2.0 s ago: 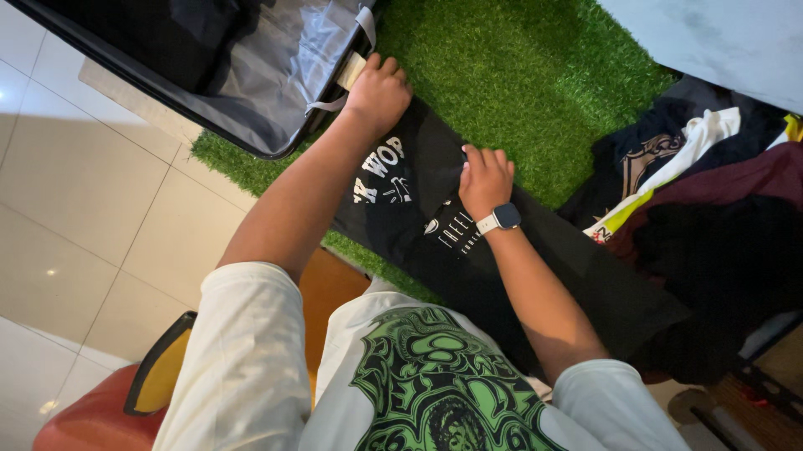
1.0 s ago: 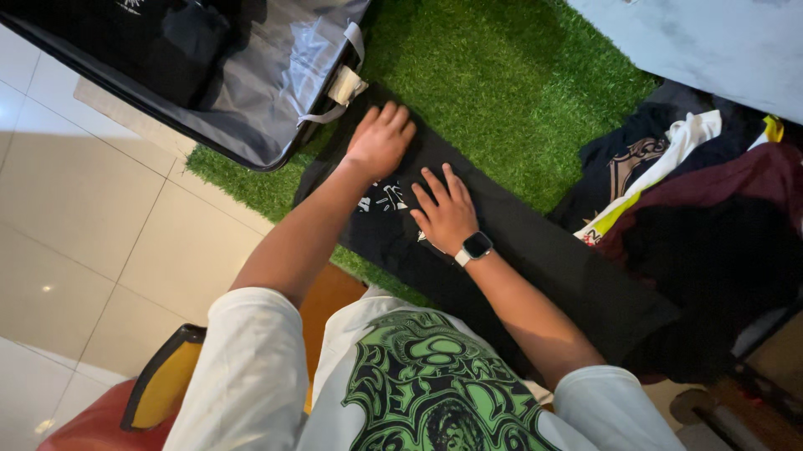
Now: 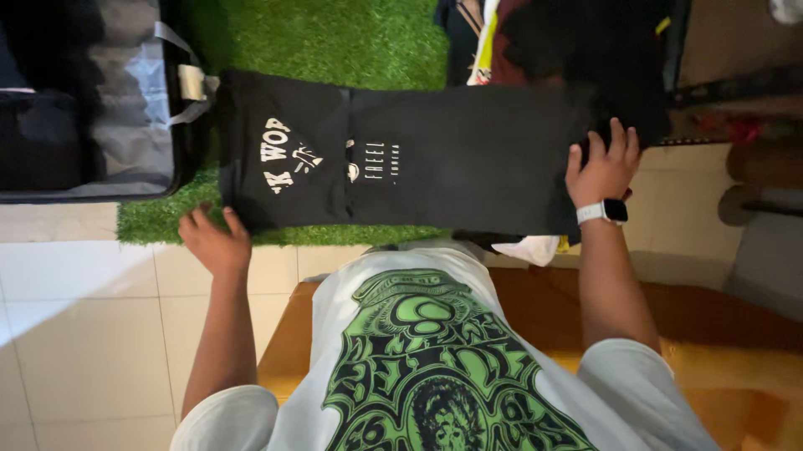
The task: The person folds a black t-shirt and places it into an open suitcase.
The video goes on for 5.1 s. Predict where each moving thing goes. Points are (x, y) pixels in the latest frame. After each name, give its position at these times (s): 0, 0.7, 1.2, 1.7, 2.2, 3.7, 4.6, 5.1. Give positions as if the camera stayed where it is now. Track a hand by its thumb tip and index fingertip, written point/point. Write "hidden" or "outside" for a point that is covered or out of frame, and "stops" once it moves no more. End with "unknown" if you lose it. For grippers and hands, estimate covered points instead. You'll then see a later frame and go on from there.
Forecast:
black t-shirt with white FREELANCE lettering: (408, 157) (421, 141) (419, 144) (393, 153) (355, 177) (222, 147) (212, 156) (277, 172)
left hand: (227, 211)/(207, 206) (244, 213)/(239, 218) (254, 212)/(247, 217) (257, 220)/(244, 218) (238, 231)/(225, 230) (97, 209)/(89, 221) (187, 233)/(171, 239) (335, 246)/(326, 241)
right hand: (575, 149)/(592, 138) (586, 111)/(602, 110) (555, 118)/(567, 98) (377, 124)/(373, 115) (233, 81)/(214, 75) unknown

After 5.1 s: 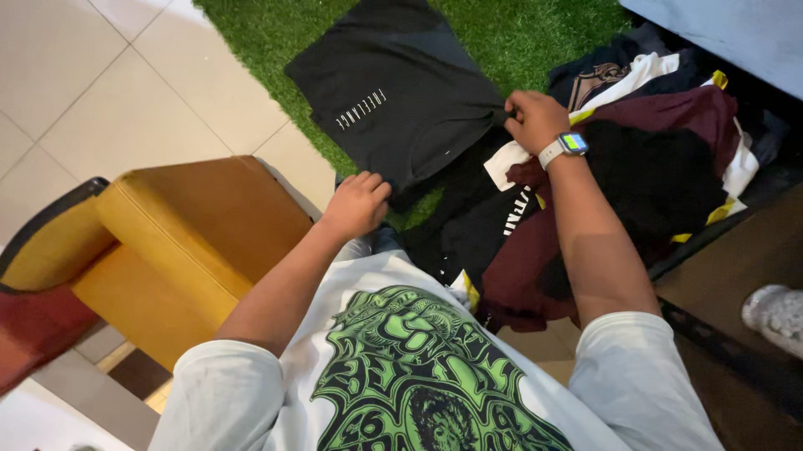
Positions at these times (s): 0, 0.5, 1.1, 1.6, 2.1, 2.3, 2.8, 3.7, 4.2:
black t-shirt with white FREELANCE lettering: (395, 100) (394, 109) (396, 107) (397, 116) (390, 117) (384, 120) (387, 107) (401, 111) (401, 120)
left hand: (383, 206)/(383, 196) (382, 220)/(382, 210) (395, 199)/(383, 206) (342, 142)/(330, 143) (323, 129)/(317, 129) (317, 130)/(313, 133) (314, 114)/(314, 119) (313, 130)/(304, 124) (297, 93)/(277, 56)
right hand: (509, 121)/(512, 110) (509, 135)/(507, 124) (494, 125)/(501, 109) (464, 158)/(469, 141) (407, 240)/(409, 228) (411, 239)/(412, 227) (409, 231)/(411, 220) (393, 224)/(394, 219) (396, 223)/(403, 219)

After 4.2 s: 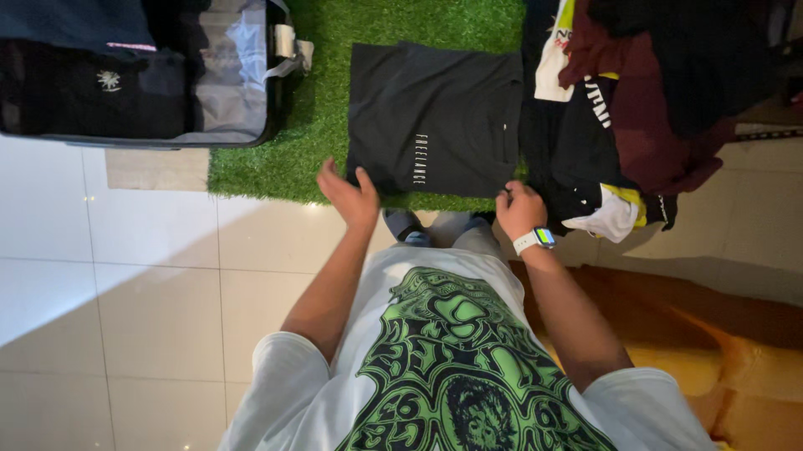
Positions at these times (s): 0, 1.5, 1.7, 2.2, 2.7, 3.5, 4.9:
black t-shirt with white FREELANCE lettering: (434, 120) (412, 117) (412, 118) (414, 122) (419, 121) (426, 117) (422, 65)
left hand: (361, 170)/(334, 161) (389, 46)/(390, 36) (392, 43)/(392, 37) (389, 51)/(395, 42) (393, 42)/(395, 41) (394, 43)/(383, 41) (370, 128)/(367, 142)
right hand: (503, 193)/(507, 185) (466, 190)/(460, 199) (466, 190)/(461, 199) (469, 193)/(464, 201) (472, 193)/(469, 199) (478, 173)/(477, 180) (474, 136)/(485, 138)

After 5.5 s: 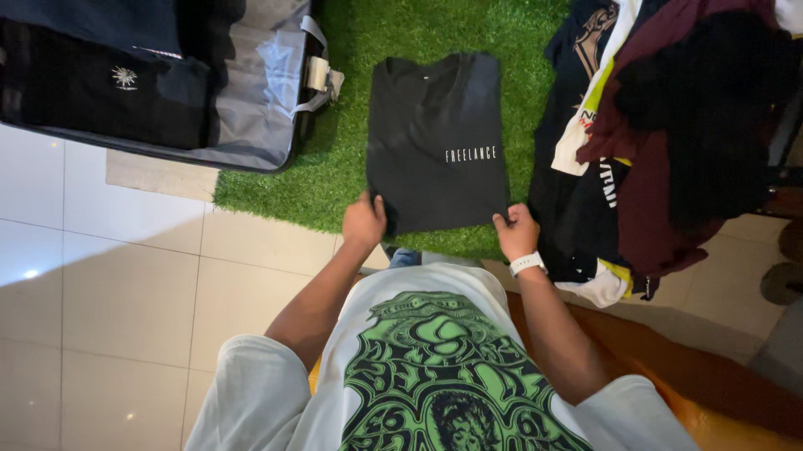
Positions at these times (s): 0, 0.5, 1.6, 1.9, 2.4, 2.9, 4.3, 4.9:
black t-shirt with white FREELANCE lettering: (437, 144) (427, 147) (428, 134) (433, 124) (460, 135) (493, 188) (462, 108) (462, 110)
left hand: (379, 193)/(369, 199) (377, 119)/(363, 132) (384, 79)/(383, 82) (389, 88)/(378, 83) (391, 140)/(391, 121) (387, 174)/(387, 159) (406, 14)/(399, 28) (410, 18)/(401, 27)
right hand: (496, 215)/(509, 211) (480, 133)/(493, 121) (480, 71)/(486, 70) (500, 70)/(506, 55) (552, 116)/(562, 112) (613, 201)/(627, 191) (533, 38)/(537, 28) (530, 34)/(543, 28)

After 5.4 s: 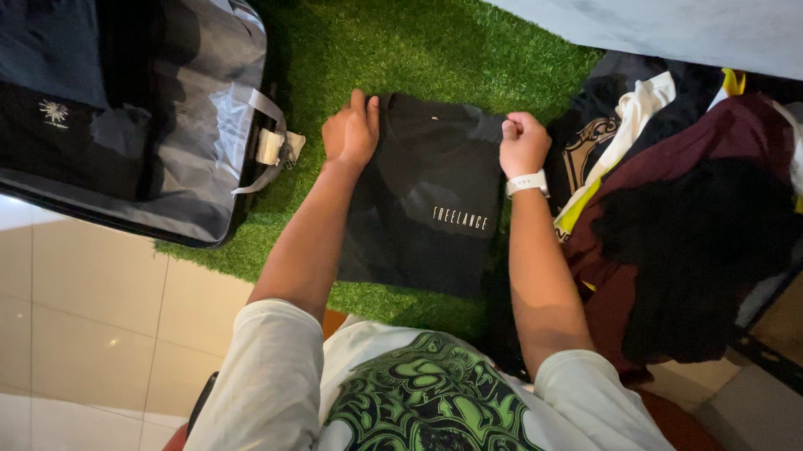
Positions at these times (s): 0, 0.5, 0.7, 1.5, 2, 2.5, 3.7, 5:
black t-shirt with white FREELANCE lettering: (424, 195) (427, 192) (427, 186) (435, 177) (435, 176) (427, 181) (441, 193) (440, 191)
left hand: (375, 101)/(361, 104) (479, 151)/(499, 137) (495, 141)/(512, 133) (510, 149)/(529, 130) (513, 148)/(535, 123) (445, 189)/(452, 167) (364, 268)/(359, 270) (360, 266)/(355, 269)
right hand: (508, 122)/(511, 116) (513, 150)/(520, 151) (495, 182)/(505, 174) (480, 185)/(498, 162) (451, 247)/(480, 218) (444, 274)/(461, 248) (501, 230)/(510, 232) (500, 234)/(506, 219)

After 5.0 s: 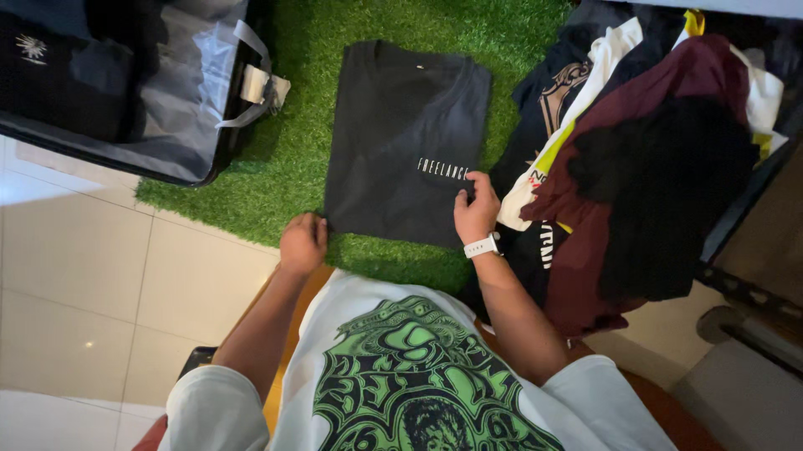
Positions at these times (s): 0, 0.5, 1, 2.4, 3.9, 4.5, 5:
black t-shirt with white FREELANCE lettering: (405, 144) (408, 143) (408, 145) (381, 148) (406, 143) (413, 148) (412, 142)
left hand: (323, 221)/(318, 224) (327, 221)/(322, 225) (328, 218)/(323, 221) (391, 240)/(344, 203) (355, 41)/(350, 30) (348, 69)/(340, 72) (346, 61)/(337, 65)
right hand: (464, 190)/(470, 173) (466, 193)/(466, 176) (471, 183)/(472, 162) (351, 212)/(325, 183) (488, 73)/(492, 66) (481, 120)/(491, 124) (476, 144)/(485, 135)

